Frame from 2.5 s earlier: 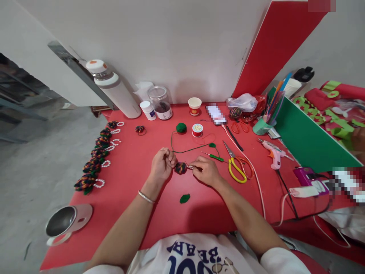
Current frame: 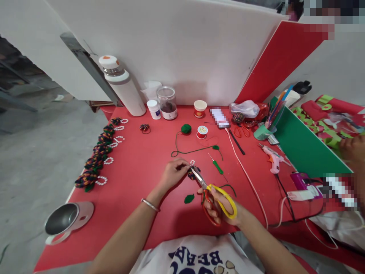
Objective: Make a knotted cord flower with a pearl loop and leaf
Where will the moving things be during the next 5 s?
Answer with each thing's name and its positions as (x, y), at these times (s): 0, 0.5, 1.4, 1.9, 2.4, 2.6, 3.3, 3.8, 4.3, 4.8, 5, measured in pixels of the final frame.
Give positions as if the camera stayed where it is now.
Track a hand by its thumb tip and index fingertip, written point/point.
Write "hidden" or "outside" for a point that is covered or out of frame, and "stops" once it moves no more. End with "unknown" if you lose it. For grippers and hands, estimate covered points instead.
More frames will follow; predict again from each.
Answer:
multicolored knotted cord flower with pearl loop: (193, 173) (189, 172) (189, 175) (189, 175) (184, 190) (184, 190) (183, 184) (188, 176) (189, 172) (189, 168) (191, 170)
scissors with yellow and red handles: (213, 196) (208, 195) (204, 194) (204, 192) (230, 177) (244, 169) (256, 169) stops
short dark cord piece: hidden hidden hidden hidden (181, 158) (186, 160) (193, 164) hidden hidden hidden hidden
left hand: (190, 166)/(190, 168) (188, 163)/(187, 165) (190, 163)/(187, 166) (190, 163)/(187, 166) (183, 159)/(183, 163) (188, 157)/(190, 160) (187, 188)/(191, 181) (191, 167)/(192, 167) (192, 167)/(192, 164) stops
right hand: (210, 185)/(200, 191) (206, 183)/(195, 190) (203, 182)/(191, 186) (204, 180)/(191, 185) (223, 171)/(219, 166) (244, 170)/(249, 160) (193, 185)/(189, 182) (196, 164)/(195, 158) (193, 160)/(191, 151) (192, 156)/(189, 147) (190, 157)/(186, 148)

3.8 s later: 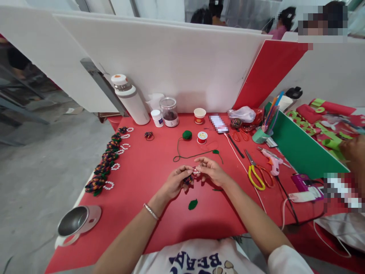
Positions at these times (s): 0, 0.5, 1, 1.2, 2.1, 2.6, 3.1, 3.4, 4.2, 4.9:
multicolored knotted cord flower with pearl loop: (189, 179) (190, 175) (190, 171) (191, 173) (188, 168) (190, 171) (193, 171) (193, 171) (191, 171) (191, 180)
left hand: (192, 170)/(192, 170) (192, 170)/(193, 167) (193, 173)/(191, 166) (191, 172)/(192, 167) (185, 166)/(187, 165) (186, 165)/(190, 168) (190, 171)/(189, 168) (190, 171)/(189, 165) (189, 176)/(190, 163) (185, 177)/(193, 170)
right hand: (197, 167)/(195, 162) (194, 163)/(192, 155) (193, 159)/(189, 151) (191, 160)/(187, 152) (193, 161)/(193, 154) (193, 162)/(191, 167) (193, 164)/(191, 166) (194, 163)/(191, 162) (192, 174)/(189, 166) (197, 180)/(195, 179)

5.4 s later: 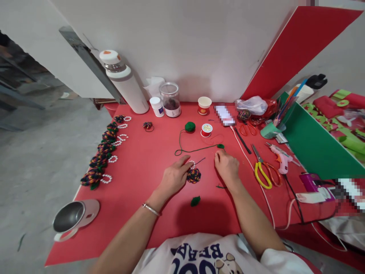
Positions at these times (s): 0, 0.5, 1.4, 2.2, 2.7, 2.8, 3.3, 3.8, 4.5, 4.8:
left hand: (187, 171)/(195, 164) (184, 168)/(192, 162) (188, 172)/(190, 168) (184, 174)/(184, 177) (183, 174)/(184, 178) (183, 175)/(184, 178) (185, 173)/(185, 177) (183, 173)/(183, 177) (191, 173)/(196, 176) (191, 175)/(196, 177)
right hand: (216, 155)/(215, 155) (207, 158)/(209, 159) (201, 169)/(196, 167) (193, 175)/(191, 170) (193, 174)/(189, 172) (194, 174)/(190, 172) (192, 174)/(189, 172) (194, 174)/(189, 172) (198, 170)/(195, 170) (197, 169)/(196, 170)

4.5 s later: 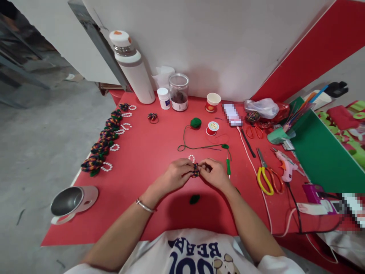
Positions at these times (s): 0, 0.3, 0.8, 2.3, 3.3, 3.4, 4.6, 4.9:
left hand: (194, 171)/(198, 174) (194, 173)/(198, 175) (192, 173)/(198, 174) (193, 175)/(199, 174) (187, 170)/(190, 171) (187, 170)/(190, 171) (190, 174)/(193, 174) (187, 174)/(188, 177)
right hand: (200, 168)/(198, 168) (200, 168)/(198, 167) (201, 168)/(199, 170) (200, 172)/(198, 174) (205, 168)/(203, 172) (204, 168)/(203, 172) (197, 175)/(193, 170) (197, 173)/(196, 172)

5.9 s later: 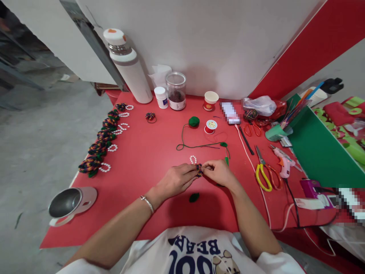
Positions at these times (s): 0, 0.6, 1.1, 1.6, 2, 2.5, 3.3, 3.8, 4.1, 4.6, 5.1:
left hand: (194, 177)/(202, 173) (194, 176)/(200, 175) (195, 177)/(201, 175) (194, 177)/(200, 174) (190, 171)/(192, 170) (189, 169)/(191, 171) (193, 172)/(192, 165) (190, 171)/(192, 162) (191, 167)/(194, 163) (191, 169)/(195, 163) (190, 170)/(194, 165)
right hand: (202, 169)/(201, 171) (204, 166)/(203, 167) (203, 170)/(202, 173) (206, 164)/(207, 167) (206, 169)/(205, 168) (206, 169)/(203, 168) (204, 172)/(201, 165) (206, 172)/(203, 162) (204, 170)/(201, 167) (204, 170)/(200, 165) (205, 171)/(199, 163)

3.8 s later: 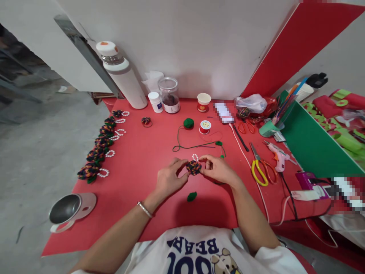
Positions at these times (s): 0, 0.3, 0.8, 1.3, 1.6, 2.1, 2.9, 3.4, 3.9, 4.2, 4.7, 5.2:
left hand: (187, 171)/(188, 162) (187, 167)/(190, 163) (187, 169)/(192, 162) (187, 170)/(190, 165) (186, 170)/(190, 165) (186, 169)/(190, 166) (187, 171)/(190, 165) (189, 173)/(188, 168) (185, 166)/(187, 165) (185, 167)/(187, 166) (185, 165)/(186, 167) (181, 158)/(182, 162)
right hand: (202, 170)/(199, 162) (201, 169)/(197, 166) (200, 170)/(197, 164) (201, 170)/(195, 162) (201, 170)/(194, 163) (202, 170)/(195, 166) (202, 167)/(198, 166) (201, 169)/(198, 167) (200, 168)/(199, 166) (202, 167)/(199, 166) (202, 167)/(199, 166) (212, 156)/(211, 154)

